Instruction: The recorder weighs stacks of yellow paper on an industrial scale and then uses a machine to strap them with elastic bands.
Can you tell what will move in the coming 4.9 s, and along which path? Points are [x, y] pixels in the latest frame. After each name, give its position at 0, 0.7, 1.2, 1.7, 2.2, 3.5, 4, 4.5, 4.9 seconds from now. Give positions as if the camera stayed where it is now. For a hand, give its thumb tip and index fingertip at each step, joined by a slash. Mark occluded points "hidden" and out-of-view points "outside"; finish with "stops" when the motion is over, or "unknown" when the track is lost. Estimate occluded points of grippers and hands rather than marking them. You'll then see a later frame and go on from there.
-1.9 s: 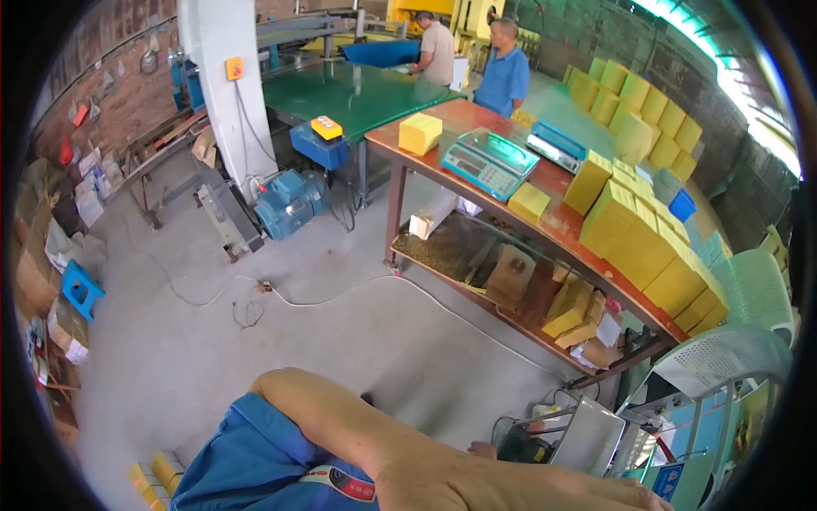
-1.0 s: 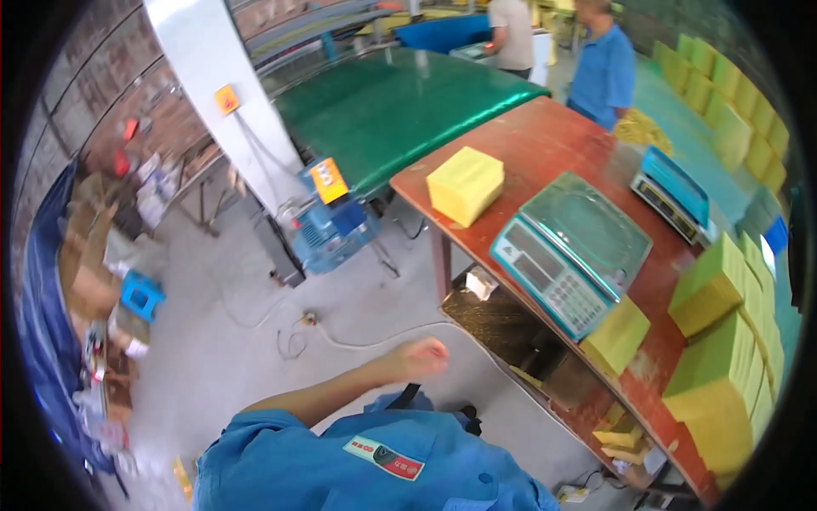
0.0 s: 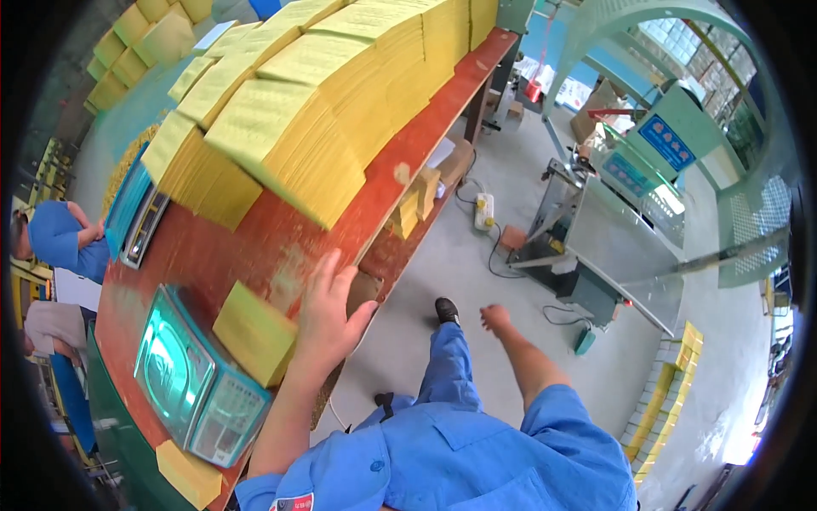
white paper sheet: hidden hidden hidden [491, 224] [206, 314] [199, 425] [223, 392] stops
white paper sheet: hidden hidden hidden [490, 223] [199, 320] [171, 382] [171, 382] [175, 351] [175, 341]
white paper sheet: hidden hidden hidden [491, 223] [203, 316] hidden [175, 356] stops
white paper sheet: hidden hidden hidden [491, 224] [206, 314] hidden hidden hidden hidden
left hand: [366, 311]/[350, 274] [346, 303]/[326, 271] [352, 295]/[334, 264] [372, 280]/[354, 247] [232, 378]/[221, 353] [194, 441]/[187, 427] [210, 391]/[209, 394] [205, 390]/[203, 389] [204, 385]/[196, 377]
right hand: [478, 310]/[479, 316] [445, 148]/[449, 147] [471, 154]/[473, 153] [499, 239]/[489, 229] [244, 291]/[235, 278] [184, 354]/[183, 347] [199, 312]/[198, 293] [199, 306]/[204, 302] [206, 308]/[212, 304]

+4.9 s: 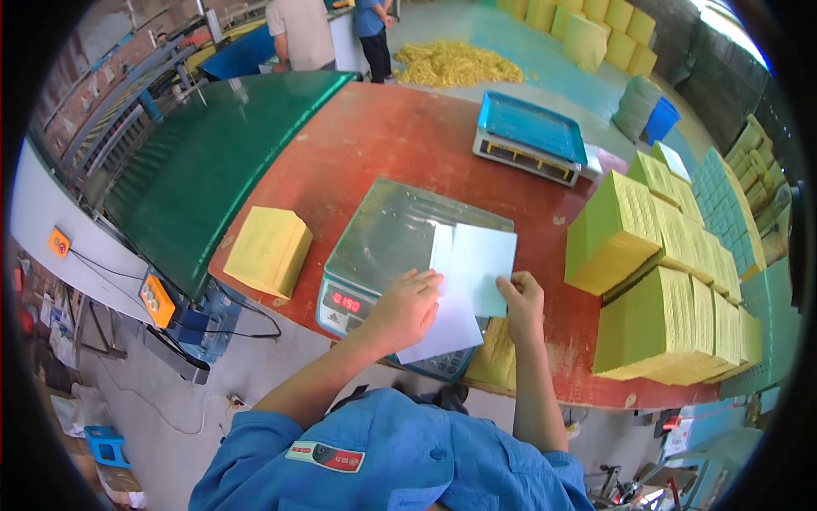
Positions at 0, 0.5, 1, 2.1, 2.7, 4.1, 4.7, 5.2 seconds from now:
white paper sheet: [444, 327] [412, 310] [389, 285] [389, 293] [388, 297] [678, 307] [655, 305] [650, 304]
white paper sheet: [483, 270] [534, 299] [420, 350] [397, 345] [397, 346] [571, 412] [600, 412] [600, 415]
left hand: [436, 306]/[439, 293] [384, 296]/[380, 299] [366, 293]/[373, 289] [373, 305]/[385, 301] [372, 308]/[381, 295] [665, 287]/[669, 270] [651, 292]/[650, 277] [642, 293]/[643, 281]
right hand: [502, 281]/[506, 286] [539, 312]/[533, 305] [452, 345]/[448, 338] [440, 346]/[432, 336] [436, 345]/[434, 345] [565, 424]/[563, 423] [599, 421]/[597, 424] [601, 423]/[599, 425]

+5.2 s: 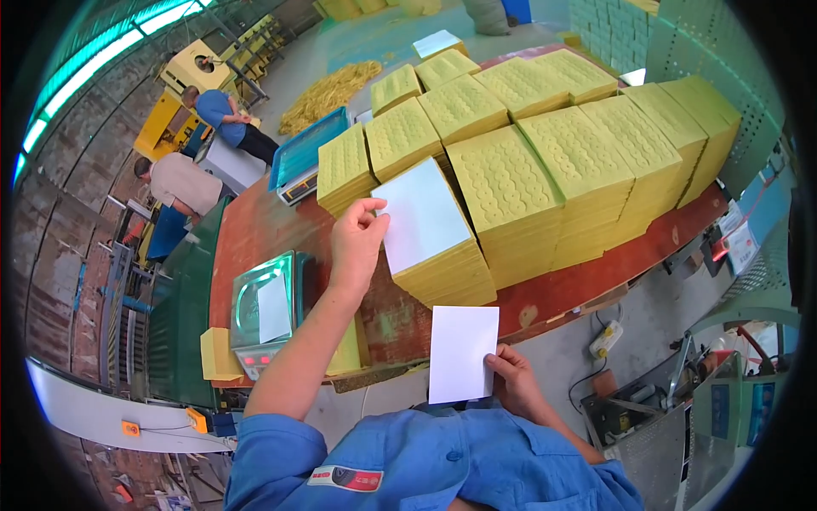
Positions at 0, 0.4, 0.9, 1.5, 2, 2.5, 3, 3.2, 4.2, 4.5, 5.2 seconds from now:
tall stack of yellow paper: [438, 253] [441, 251] [446, 280] [407, 336] [520, 433] [623, 502] [615, 498] [610, 499] [619, 508] stops
white paper sheet: [421, 215] [429, 218] [422, 274] [378, 323] hidden hidden hidden hidden hidden hidden hidden
white paper sheet: [462, 354] [492, 329] [452, 355] [446, 368] [534, 494] outside outside outside outside stops
left hand: [385, 220]/[383, 207] [411, 179]/[411, 162] [419, 246]/[428, 227] [376, 307]/[373, 266] [492, 420]/[514, 393] [629, 494]/[641, 479] [622, 480]/[632, 465] [621, 476]/[623, 469] [623, 485]/[625, 470] [625, 485]/[626, 471] [621, 473]/[620, 469]
right hand: [489, 357]/[489, 360] [524, 330]/[518, 322] [489, 356]/[487, 350] [461, 382]/[456, 369] outside/[549, 495] outside outside outside outside stops

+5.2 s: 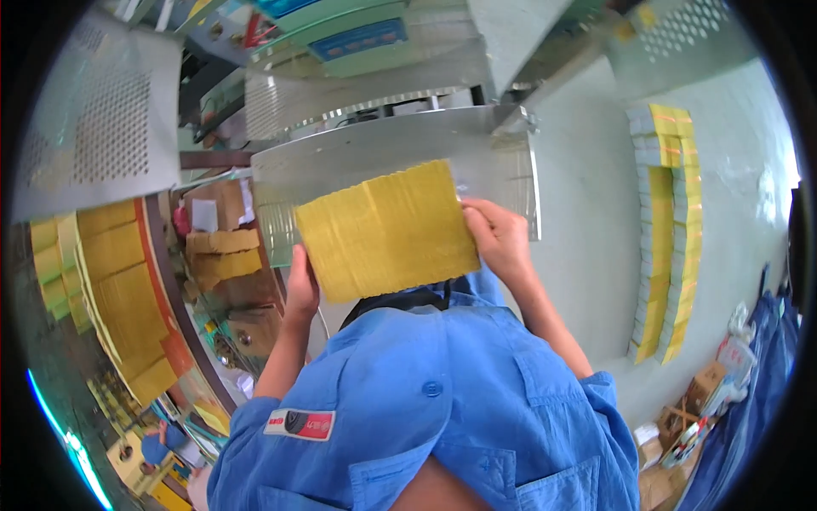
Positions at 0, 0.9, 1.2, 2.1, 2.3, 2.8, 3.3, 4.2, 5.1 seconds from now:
tall stack of yellow paper: [387, 231] [400, 188] [405, 106] [409, 99] [413, 98] [419, 97] [382, 183] [381, 192] [367, 204]
white paper sheet: [458, 194] hidden hidden hidden hidden hidden [441, 140] hidden [444, 195]
left hand: [302, 248]/[323, 233] [325, 198]/[352, 180] [342, 109]/[364, 101] [357, 105]/[362, 93] [365, 100]/[369, 91] [366, 97]/[376, 90] [320, 201]/[328, 201] [329, 201]/[323, 198] [298, 184]/[317, 164]
right hand: [474, 212]/[470, 206] [486, 171]/[472, 155] [489, 94]/[474, 88] [485, 85]/[473, 81] [487, 84]/[472, 84] [485, 88]/[467, 82] [454, 158]/[450, 149] [470, 159]/[464, 158] [480, 174]/[477, 153]

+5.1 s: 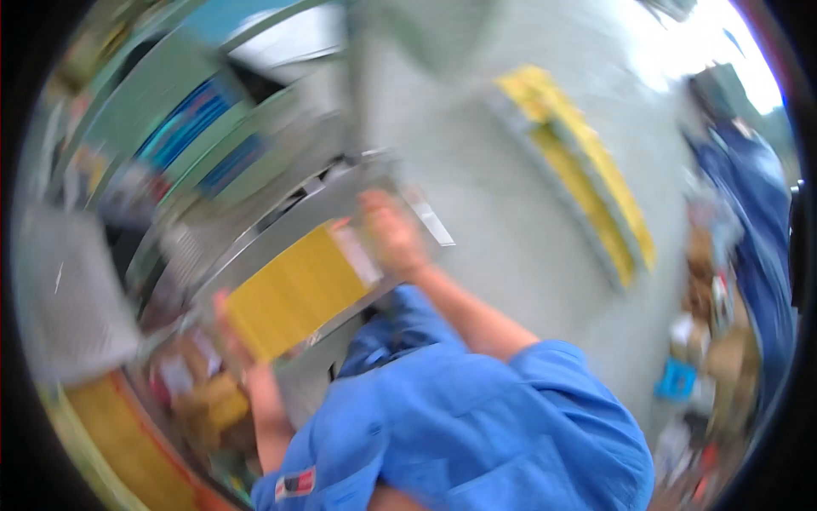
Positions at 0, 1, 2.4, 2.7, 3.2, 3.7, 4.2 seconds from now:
tall stack of yellow paper: [299, 289] [605, 240] [564, 146] [557, 141] stops
left hand: [239, 299]/[247, 276] [580, 199]/[570, 208] [547, 145]/[550, 149] [537, 141]/[536, 153] [530, 114]/[525, 123] [534, 124]/[528, 127] [533, 128]/[522, 132]
right hand: [376, 221]/[366, 206] [609, 247]/[599, 253] [573, 139]/[568, 145] [569, 139]/[568, 139] [550, 107]/[551, 101] stops

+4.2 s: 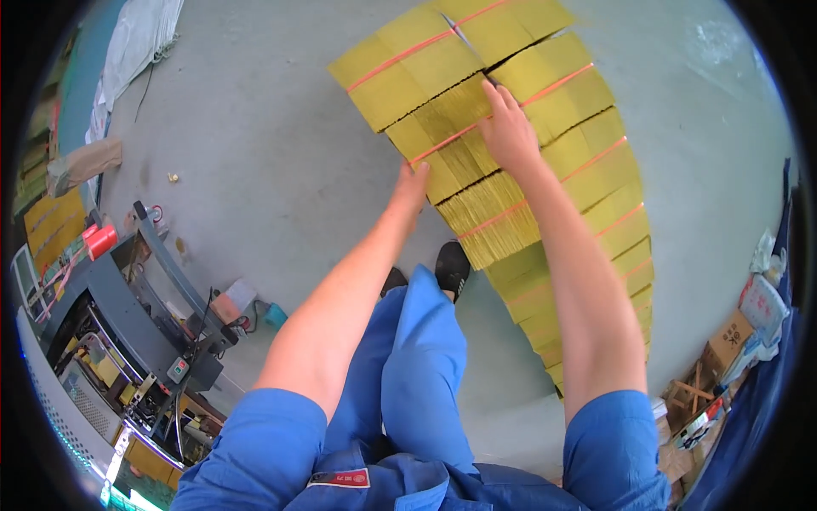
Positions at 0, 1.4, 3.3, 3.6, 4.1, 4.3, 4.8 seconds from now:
left hand: [424, 169]/[410, 164] [422, 480]/[429, 465] [220, 498]/[222, 501] [212, 496]/[214, 499] [220, 508]/[222, 508] stops
right hand: [491, 127]/[495, 89] [289, 390]/[288, 379] [203, 492]/[205, 489] [203, 488]/[203, 486] [201, 493]/[202, 493] [201, 492]/[203, 492] [206, 498]/[208, 496]

